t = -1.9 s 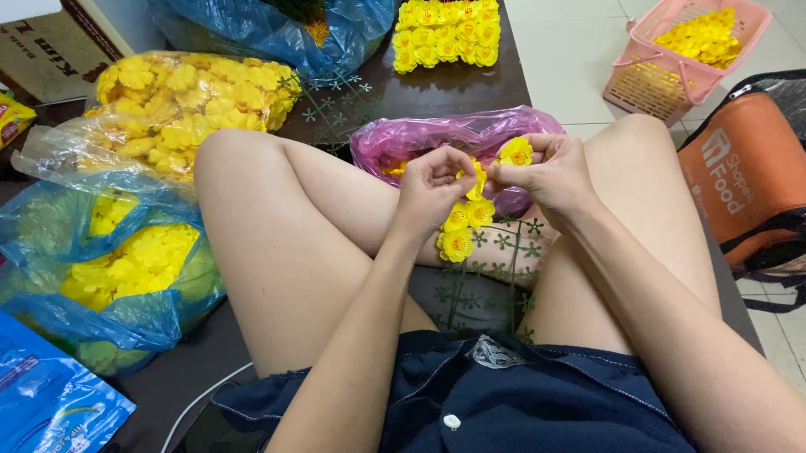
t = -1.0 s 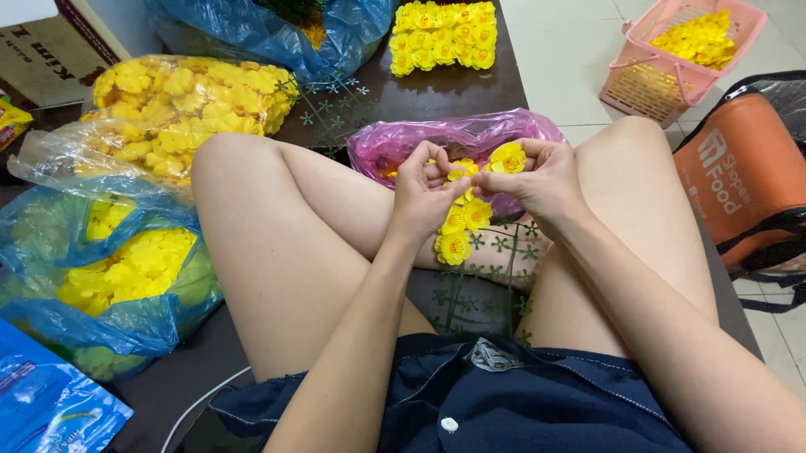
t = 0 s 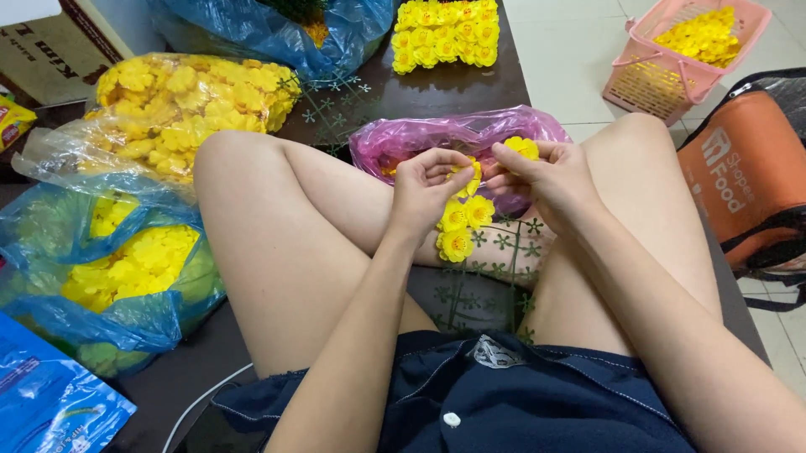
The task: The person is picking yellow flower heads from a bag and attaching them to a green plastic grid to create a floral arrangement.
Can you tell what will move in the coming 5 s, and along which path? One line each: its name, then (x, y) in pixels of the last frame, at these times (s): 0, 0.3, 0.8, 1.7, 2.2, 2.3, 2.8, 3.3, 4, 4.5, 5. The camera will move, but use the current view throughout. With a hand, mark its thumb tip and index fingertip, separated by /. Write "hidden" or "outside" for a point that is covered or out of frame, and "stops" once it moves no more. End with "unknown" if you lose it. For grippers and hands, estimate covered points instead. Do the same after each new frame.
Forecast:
yellow flower head: (520, 150) (511, 150) (506, 153) (507, 156) (508, 152) (508, 153) (505, 156) stops
left hand: (476, 171)/(464, 159) (471, 165)/(465, 153) (472, 168)/(463, 155) (476, 171)/(466, 163) (471, 165)/(462, 159) (471, 166)/(461, 159) (472, 168)/(462, 162) (477, 168)/(468, 163) (465, 171)/(446, 161) (473, 176)/(445, 156) (469, 171)/(453, 158)
right hand: (498, 146)/(503, 155) (501, 145)/(499, 151) (486, 170)/(491, 148) (484, 174)/(491, 154) (481, 167)/(489, 147) (482, 168)/(490, 148) (479, 173)/(489, 152) (475, 174)/(490, 153) (471, 179)/(491, 150) (477, 181)/(493, 155) (476, 184)/(491, 161)

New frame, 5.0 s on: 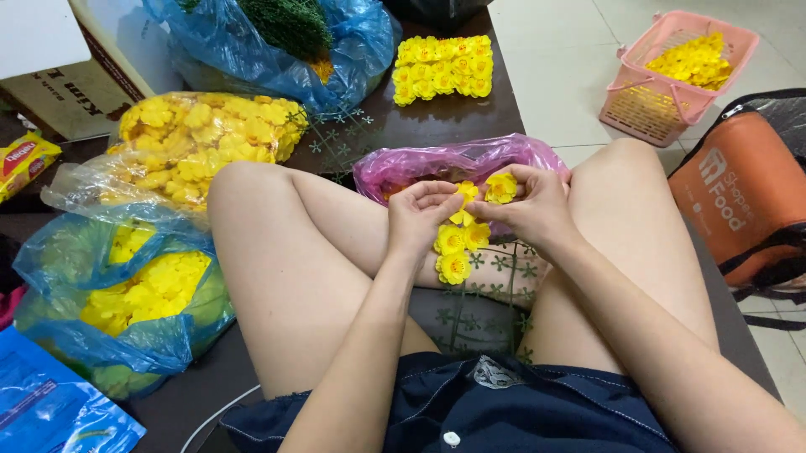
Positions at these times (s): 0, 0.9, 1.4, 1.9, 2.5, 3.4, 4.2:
left hand: (464, 198)/(449, 187) (460, 218)/(477, 210) (466, 191)/(468, 197) (470, 192)/(472, 192) (467, 197)/(451, 186) (461, 196)/(457, 184) (460, 200)/(458, 192)

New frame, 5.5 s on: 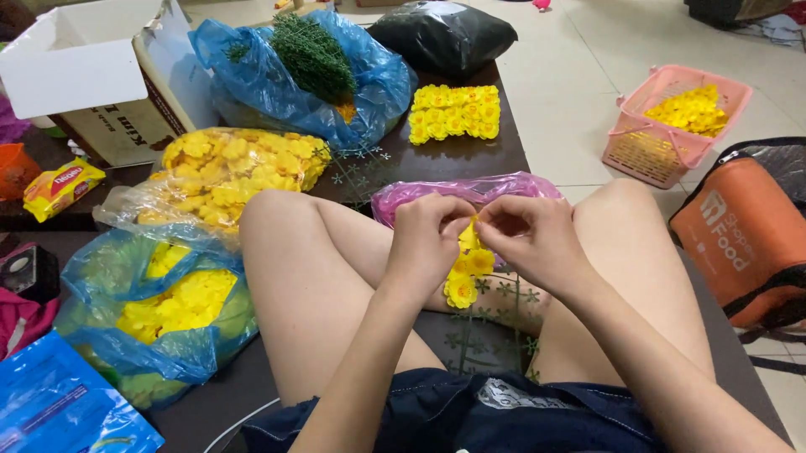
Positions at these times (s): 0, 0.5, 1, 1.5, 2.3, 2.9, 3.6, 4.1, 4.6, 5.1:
yellow flower petal piece: (472, 229) (474, 232) (474, 228) (476, 228) (488, 225) (477, 231) (474, 243) (480, 253) (481, 252) (473, 252)
left hand: (467, 219)/(476, 212) (464, 236)/(468, 238) (470, 241)/(463, 246) (471, 242)/(462, 247) (481, 233)/(486, 236) (474, 232)/(480, 232) (470, 239)/(473, 235) (475, 244)/(478, 240) (472, 251)/(478, 249) (469, 258)/(469, 265)
right hand: (480, 230)/(481, 226) (482, 239)/(486, 237) (485, 244)/(481, 248) (491, 236)/(481, 232) (497, 222)/(491, 223) (489, 233)/(481, 227) (473, 249)/(481, 231) (486, 247)/(487, 246) (490, 247)/(489, 250) (478, 263)/(485, 267)

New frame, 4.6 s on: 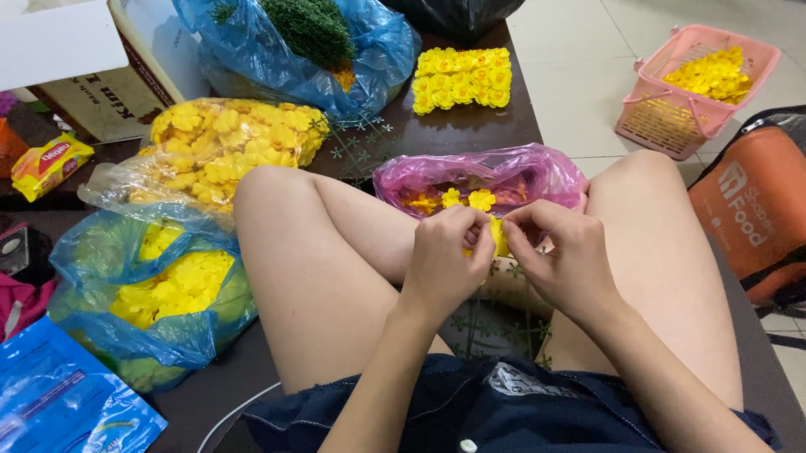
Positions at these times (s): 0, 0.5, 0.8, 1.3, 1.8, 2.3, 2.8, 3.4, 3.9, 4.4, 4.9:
yellow flower petal piece: (496, 230) (487, 230) (491, 231) (491, 233) (488, 229) (487, 231) (483, 232) (486, 229) (489, 223) (493, 211) (493, 213)
left hand: (487, 229)/(493, 227) (483, 236)/(483, 244) (484, 234)/(486, 241) (486, 233)/(486, 241) (485, 229)/(483, 242) (480, 234)/(475, 248) (477, 240)/(470, 256) (475, 226)/(474, 242) (480, 216)/(481, 199) (498, 218)/(491, 214) (495, 219)/(492, 213)
right hand: (507, 225)/(505, 228) (493, 241)/(500, 246) (495, 237)/(501, 244) (498, 242)/(498, 242) (492, 236)/(493, 239) (493, 240)/(494, 245) (487, 245)/(487, 248) (493, 234)/(491, 237) (491, 229)/(495, 216) (498, 222)/(493, 210) (496, 224)/(491, 214)

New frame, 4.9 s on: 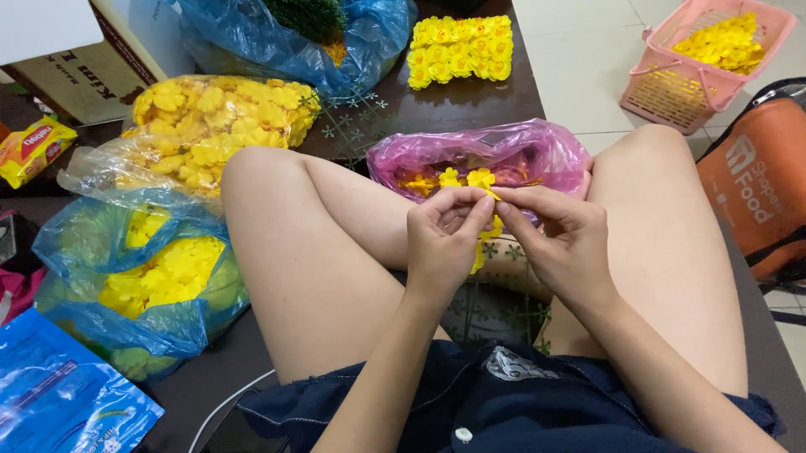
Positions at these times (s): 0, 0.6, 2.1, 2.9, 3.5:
yellow flower petal piece: (492, 195) (493, 206) (491, 206) (502, 208) (497, 206)
left hand: (495, 202)/(491, 195) (482, 199)/(484, 198) (486, 223)/(488, 227) (499, 212)/(505, 222) (491, 201)/(500, 211)
right hand: (495, 207)/(490, 196) (494, 212)/(505, 190) (497, 218)/(494, 224) (517, 205)/(514, 210) (507, 210)/(507, 207)

